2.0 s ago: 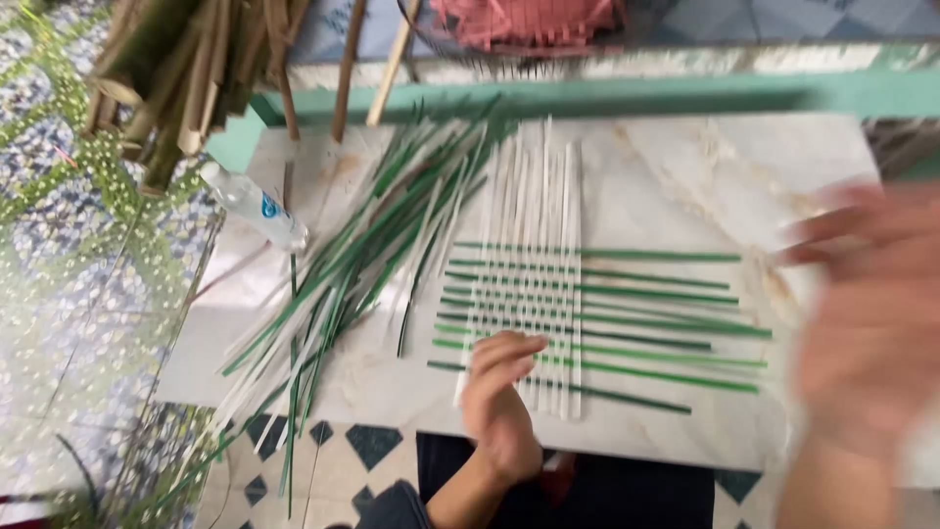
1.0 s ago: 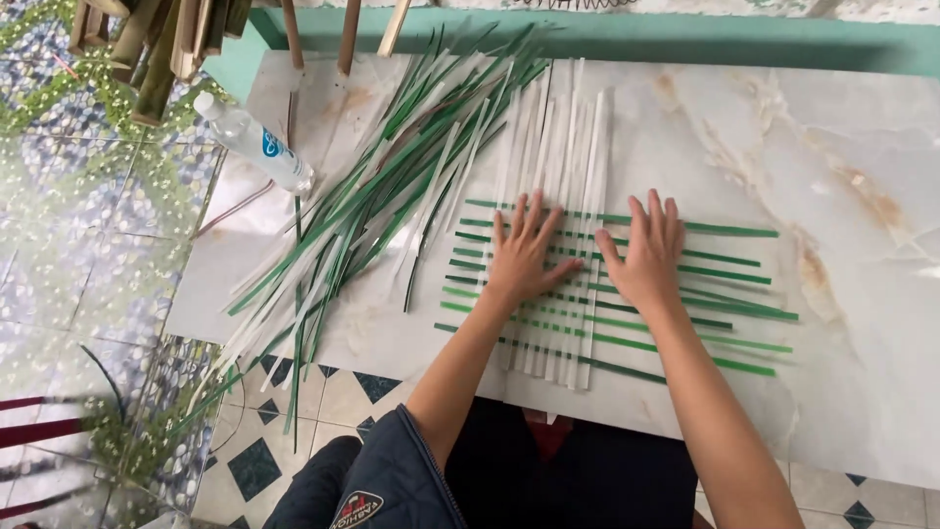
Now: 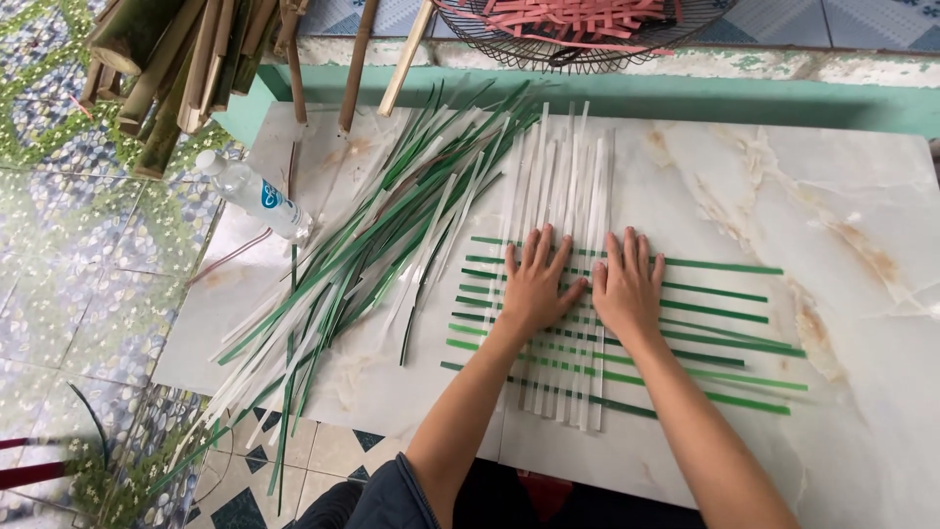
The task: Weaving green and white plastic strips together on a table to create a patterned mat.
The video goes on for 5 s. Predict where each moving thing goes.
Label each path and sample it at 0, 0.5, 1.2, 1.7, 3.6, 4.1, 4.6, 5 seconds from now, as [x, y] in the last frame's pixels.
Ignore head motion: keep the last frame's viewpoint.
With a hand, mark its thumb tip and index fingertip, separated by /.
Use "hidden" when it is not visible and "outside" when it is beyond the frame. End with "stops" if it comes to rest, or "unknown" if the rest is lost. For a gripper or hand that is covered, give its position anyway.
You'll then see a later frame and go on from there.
left hand: [587, 280]/[570, 238] [607, 170]/[574, 109] [588, 221]/[574, 186] [584, 250]/[570, 218] unknown
right hand: [597, 266]/[608, 237] [621, 164]/[678, 114] [608, 221]/[628, 182] [592, 248]/[618, 219] [585, 478]/[553, 444] [578, 307]/[554, 275] [604, 264]/[619, 238] [609, 293]/[610, 262]

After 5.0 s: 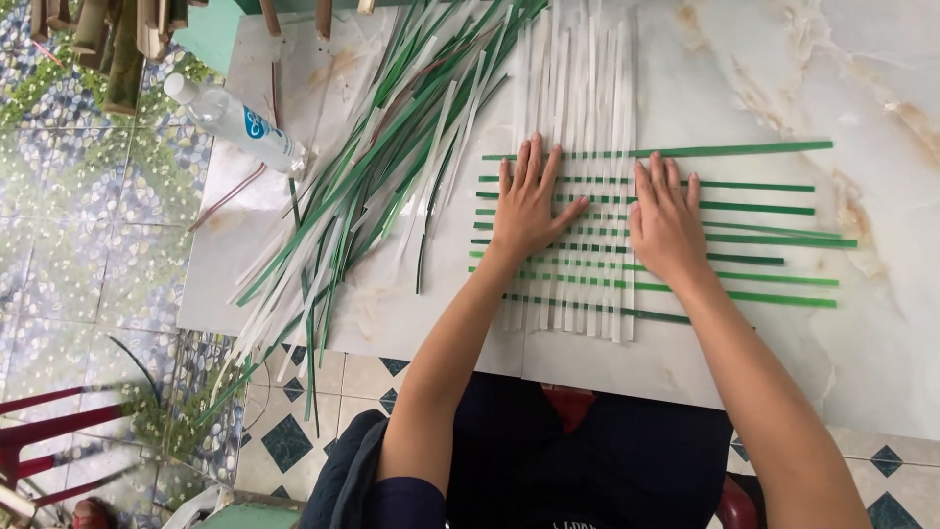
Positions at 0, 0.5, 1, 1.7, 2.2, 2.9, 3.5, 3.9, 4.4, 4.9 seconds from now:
left hand: [588, 201]/[558, 146] [585, 195]/[558, 145] [574, 191]/[550, 155] [572, 191]/[550, 159] [580, 195]/[555, 158] [582, 194]/[558, 158] [526, 163]/[522, 143] [420, 192]/[416, 184] [454, 186]/[440, 185] [425, 185]/[422, 185]
right hand: [634, 203]/[635, 168] [630, 200]/[637, 152] [628, 198]/[633, 154] [630, 199]/[631, 161] [629, 200]/[633, 149] [632, 195]/[633, 181] [612, 193]/[626, 168] stops

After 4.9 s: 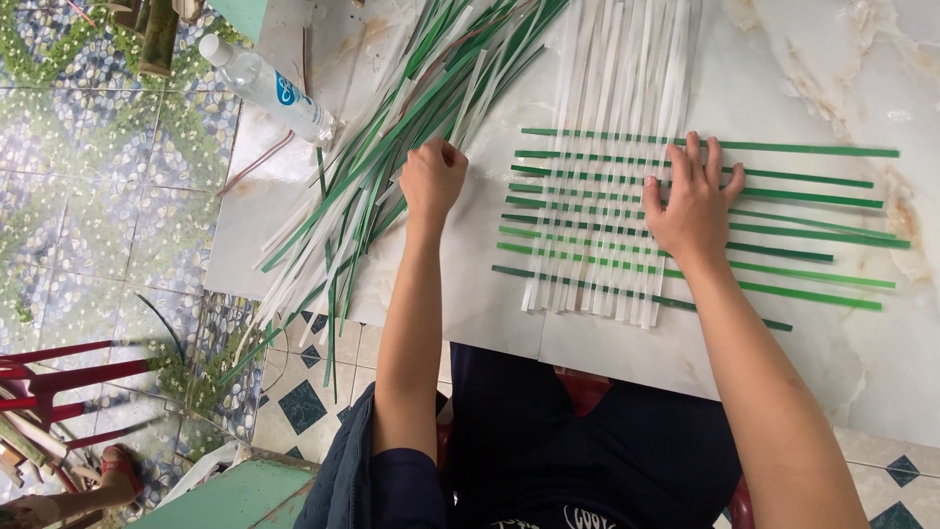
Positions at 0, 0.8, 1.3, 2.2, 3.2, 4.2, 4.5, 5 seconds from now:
left hand: [456, 161]/[453, 161] [431, 162]/[429, 151] [415, 155]/[414, 151] [434, 198]/[428, 196] [413, 197]/[413, 196] [423, 208]/[413, 203] [421, 207]/[417, 208] [401, 205]/[399, 211]

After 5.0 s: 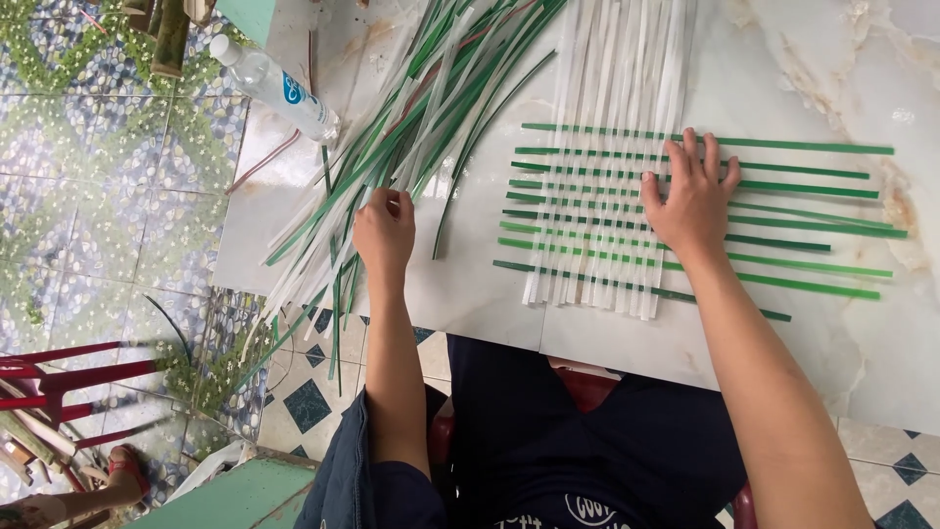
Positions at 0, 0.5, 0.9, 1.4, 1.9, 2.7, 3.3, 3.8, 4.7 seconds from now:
translucent white plastic strip: hidden hidden hidden hidden hidden [357, 107] [530, 140] [717, 170] [691, 152]
left hand: [403, 201]/[401, 206] [398, 193]/[399, 190] [436, 207]/[431, 209] [387, 203]/[380, 193] [380, 196]/[378, 192] [289, 201]/[285, 204] [442, 251]/[437, 254] [634, 336]/[616, 343] [679, 347]/[684, 348]
right hand: [647, 175]/[666, 148] [647, 175]/[666, 148] [647, 176]/[666, 147] [648, 176]/[666, 148] [648, 175]/[666, 148] [648, 178]/[668, 151] [665, 176]/[647, 175] [646, 289]/[603, 298] [685, 267]/[673, 303]

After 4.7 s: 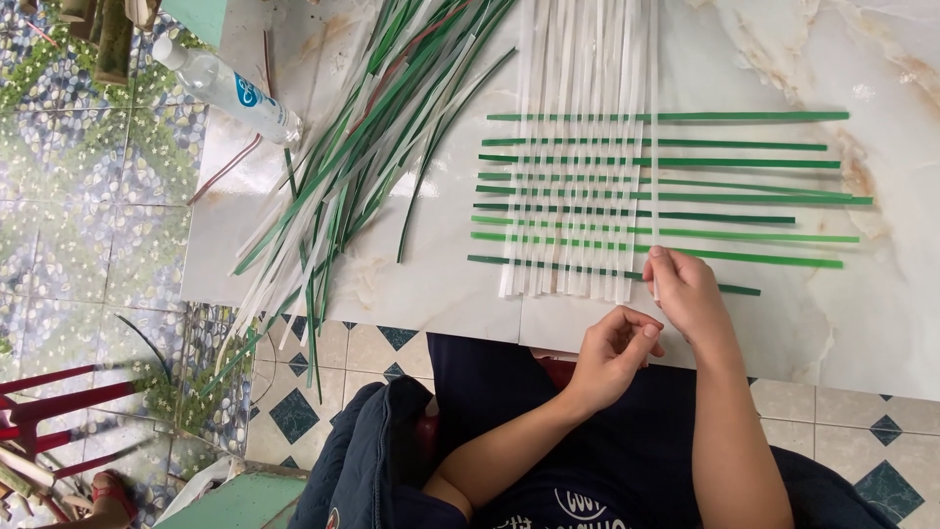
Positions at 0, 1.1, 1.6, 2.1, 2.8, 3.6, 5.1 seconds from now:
translucent white plastic strip: [655, 132] [649, 140] [649, 141] [647, 143] [648, 142] [640, 166] [726, 84]
left hand: [655, 327]/[661, 328] [539, 267]/[555, 268] [538, 268]/[554, 269] [545, 270]/[559, 270] [553, 272]/[567, 274] [634, 295]/[638, 288] [663, 206]/[649, 159]
right hand: [657, 247]/[648, 284] [639, 267]/[653, 279] [640, 259]/[656, 265] [635, 261]/[644, 268] [636, 259]/[645, 265] [608, 326]/[605, 340] [761, 38]/[745, 59]

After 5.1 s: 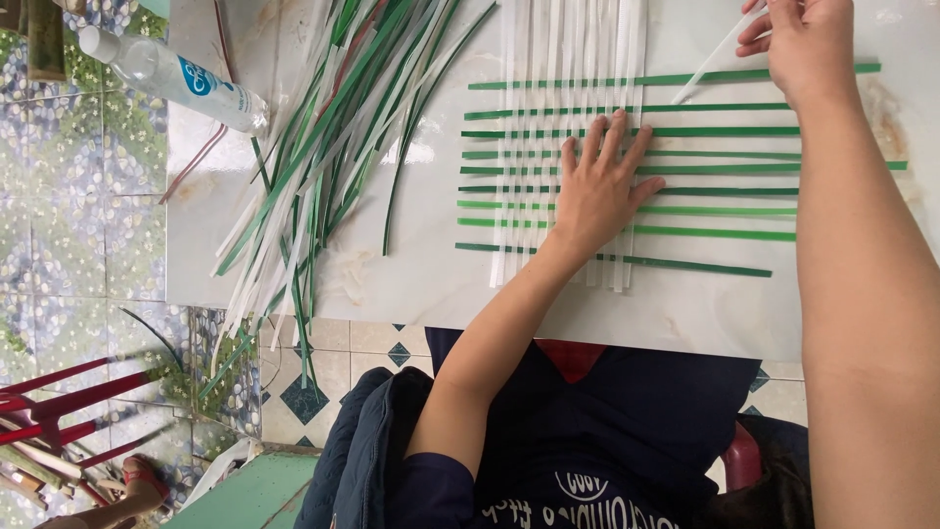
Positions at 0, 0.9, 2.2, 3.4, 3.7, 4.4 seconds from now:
translucent white plastic strip: [734, 32] [731, 55] [745, 68] [735, 70] stops
left hand: [663, 179]/[646, 127] [667, 179]/[650, 130] [642, 158]/[650, 132] stops
right hand: outside/[756, 1] [756, 20]/[734, 37] [757, 59]/[750, 52] [732, 162]/[737, 166] [716, 156]/[737, 167] [761, 163]/[763, 168]

